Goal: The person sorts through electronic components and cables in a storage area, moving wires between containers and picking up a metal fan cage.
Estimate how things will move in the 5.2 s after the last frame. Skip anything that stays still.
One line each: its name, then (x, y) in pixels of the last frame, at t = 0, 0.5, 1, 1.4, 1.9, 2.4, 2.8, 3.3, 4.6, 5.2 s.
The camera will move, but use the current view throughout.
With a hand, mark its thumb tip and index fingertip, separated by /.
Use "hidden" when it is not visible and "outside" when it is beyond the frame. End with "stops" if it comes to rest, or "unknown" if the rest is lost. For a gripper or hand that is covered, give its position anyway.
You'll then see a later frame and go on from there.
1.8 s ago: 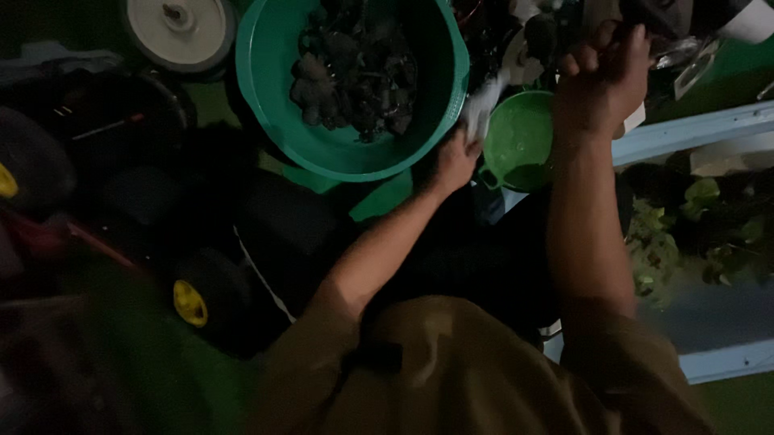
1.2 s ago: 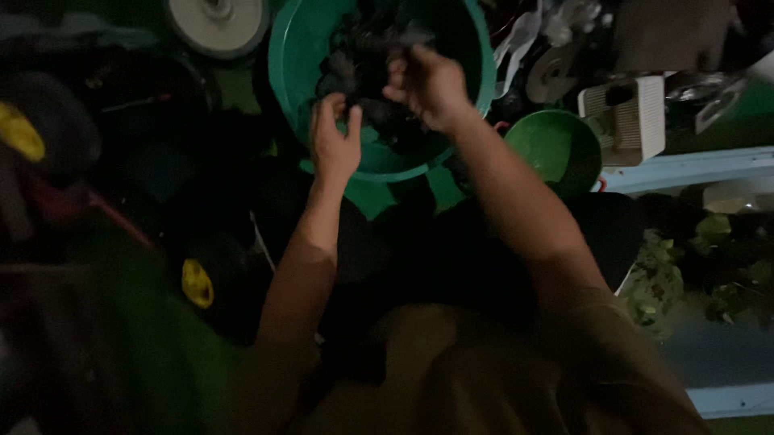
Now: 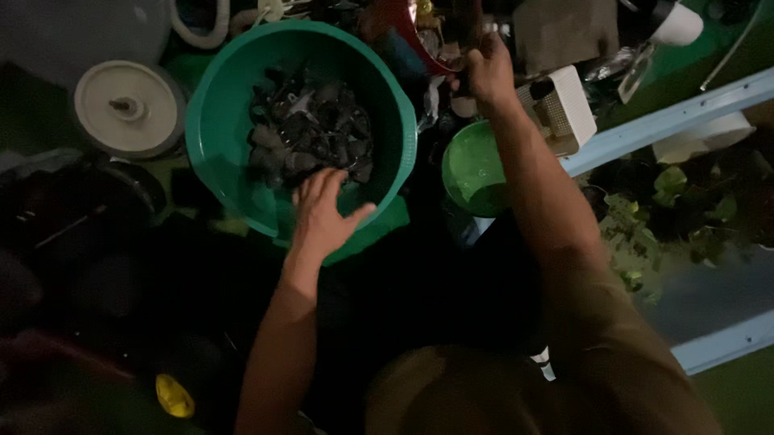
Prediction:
red tin can of small parts: (423, 31) (488, 109) (379, 201) (127, 239) (166, 181) (162, 181) stops
small black plastic part: hidden hidden hidden hidden hidden hidden hidden hidden outside (314, 110)
left hand: (368, 207)/(344, 171) (398, 196)/(384, 165) (334, 232)/(318, 195) (100, 272)/(65, 258) (172, 201)/(167, 201) (152, 201)/(159, 205) (344, 199)/(335, 180) (372, 215)/(373, 198) (317, 205)/(330, 194) (298, 181)/(273, 171)
right hand: (469, 52)/(468, 37) (548, 134)/(548, 107) (448, 214)/(450, 179) (373, 176)/(375, 158) (415, 173)/(420, 153) (434, 160)/(438, 147) (438, 85)/(446, 67) outside (407, 16)/outside (321, 130)/(321, 102)

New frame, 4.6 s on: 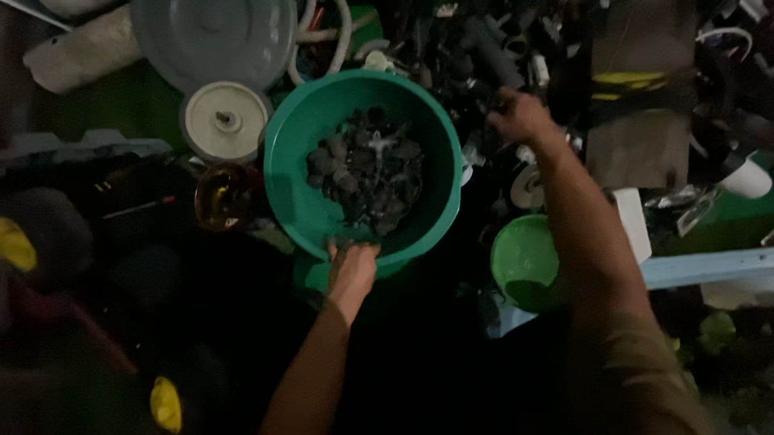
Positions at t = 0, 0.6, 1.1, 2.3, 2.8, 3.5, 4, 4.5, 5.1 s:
small black plastic part: (496, 103) (399, 176) hidden hidden hidden hidden hidden hidden hidden
black plastic fitting: hidden hidden hidden (448, 60) (448, 60) (548, 121) (590, 141) (371, 152) hidden
left hand: (363, 256)/(377, 249) (359, 231)/(337, 215) (374, 229)/(365, 217) (342, 268)/(344, 272) (347, 267)/(345, 272) (345, 265)/(345, 265) (368, 246)/(347, 234) (283, 183)/(277, 169) (395, 266)/(394, 243)
right hand: (491, 118)/(496, 94) (399, 194)/(406, 171) (474, 170)/(477, 155) (430, 88)/(422, 51) (444, 112)/(448, 76) (538, 131)/(545, 106) (570, 157)/(579, 132) (376, 161)/(373, 127) (427, 278)/(431, 252)

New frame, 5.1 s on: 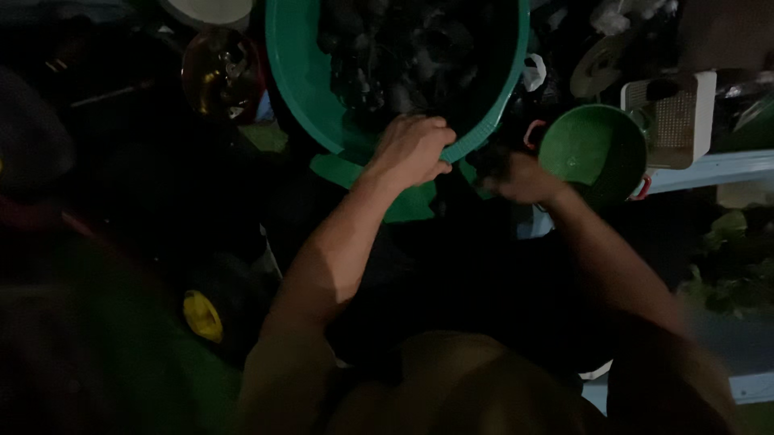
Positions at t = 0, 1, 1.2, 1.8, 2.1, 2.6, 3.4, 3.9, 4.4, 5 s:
round black plastic part: (489, 164) (524, 58) (475, 52) hidden hidden hidden hidden hidden hidden hidden
left hand: (448, 169)/(446, 142) (366, 74)/(351, 62) (367, 73)/(353, 62) (514, 293)/(492, 278) outside outside outside outside outside unknown
right hand: (477, 183)/(478, 154) (520, 53)/(525, 13) (489, 94)/(489, 67) unknown

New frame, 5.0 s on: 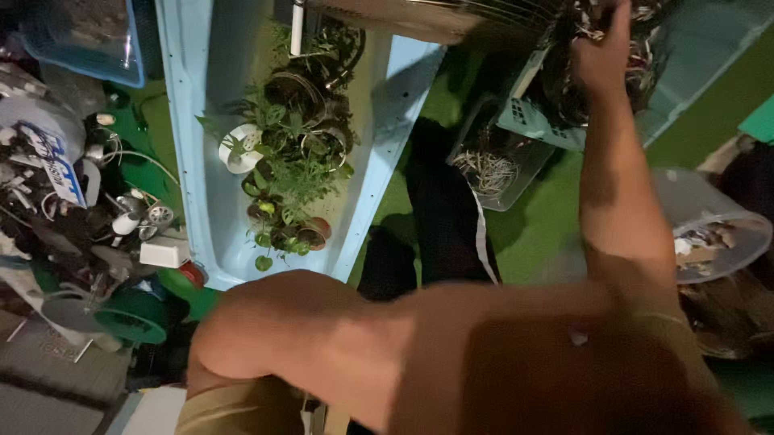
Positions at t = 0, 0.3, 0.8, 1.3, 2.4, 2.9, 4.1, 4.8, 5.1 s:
metal wire fan cage: (435, 12) (435, 12) (435, 12) outside (414, 41) (421, 51) (437, 5) outside (434, 21)
left hand: outside/(552, 400) (459, 221)/(457, 191) outside outside outside outside outside outside outside
right hand: (577, 47)/(600, 9) (556, 52)/outside outside outside (524, 105)/(515, 99) (523, 122)/(512, 107) (539, 91)/(533, 85) (561, 58)/(575, 34) (531, 102)/(547, 79)

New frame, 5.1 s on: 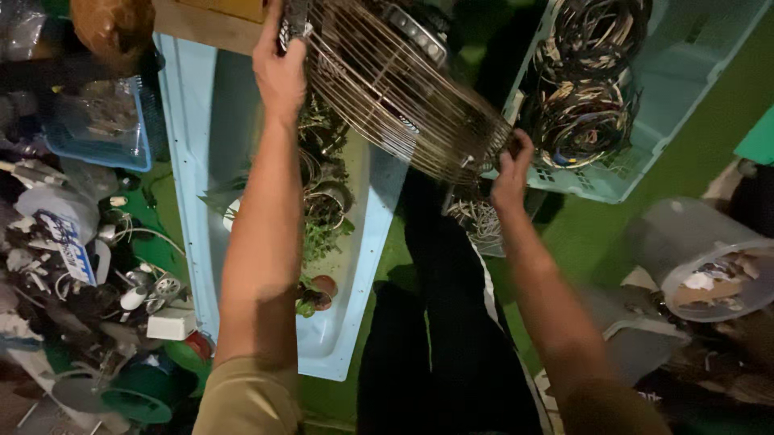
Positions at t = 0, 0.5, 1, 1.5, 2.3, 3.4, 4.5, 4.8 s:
metal wire fan cage: (403, 91) (417, 117) (434, 129) (453, 136) (501, 197) (459, 252) (469, 307) (478, 292)
left hand: (296, 43)/outside (345, 58)/(326, 21) (400, 81)/(381, 49) (434, 97)/(416, 64) (475, 143)/(460, 107) (452, 234)/(433, 196) (445, 269)/(435, 242) (440, 252)/(427, 228)
right hand: (505, 155)/(517, 132) (499, 165)/(483, 168) (489, 184)/(468, 176) (489, 187)/(464, 178) (458, 232)/(528, 194) (467, 267)/(503, 232) (488, 298)/(500, 259) (491, 286)/(497, 248)

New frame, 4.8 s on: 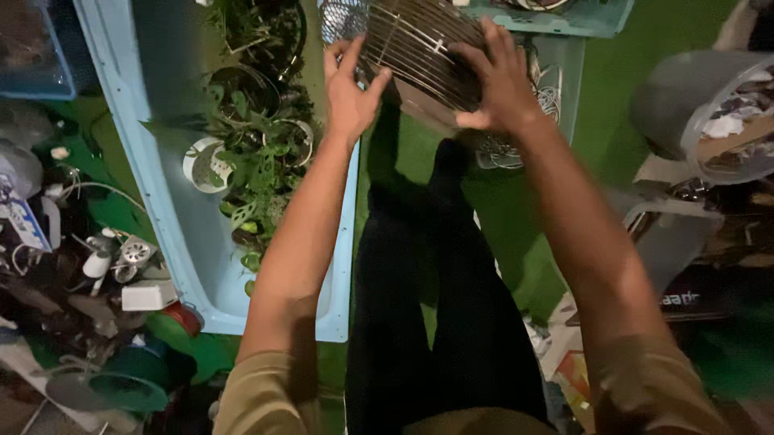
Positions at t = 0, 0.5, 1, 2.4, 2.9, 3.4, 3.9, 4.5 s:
metal wire fan cage: (421, 54) (399, 75) outside (384, 134) (374, 133) (381, 127) (387, 137) (387, 103)
left hand: (386, 72)/(362, 35) (395, 125)/(372, 96) outside (509, 163)/(458, 144) (491, 154)/(451, 156) (504, 162)/(453, 155) (488, 168)/(474, 167) (462, 148)/(444, 137)
right hand: (462, 122)/(457, 49) (461, 130)/(480, 60) (413, 266)/(392, 241) (437, 113)/(464, 17) (421, 117)/(456, 57) (421, 129)/(455, 52) (420, 140)/(435, 73) (390, 100)/(409, 13)

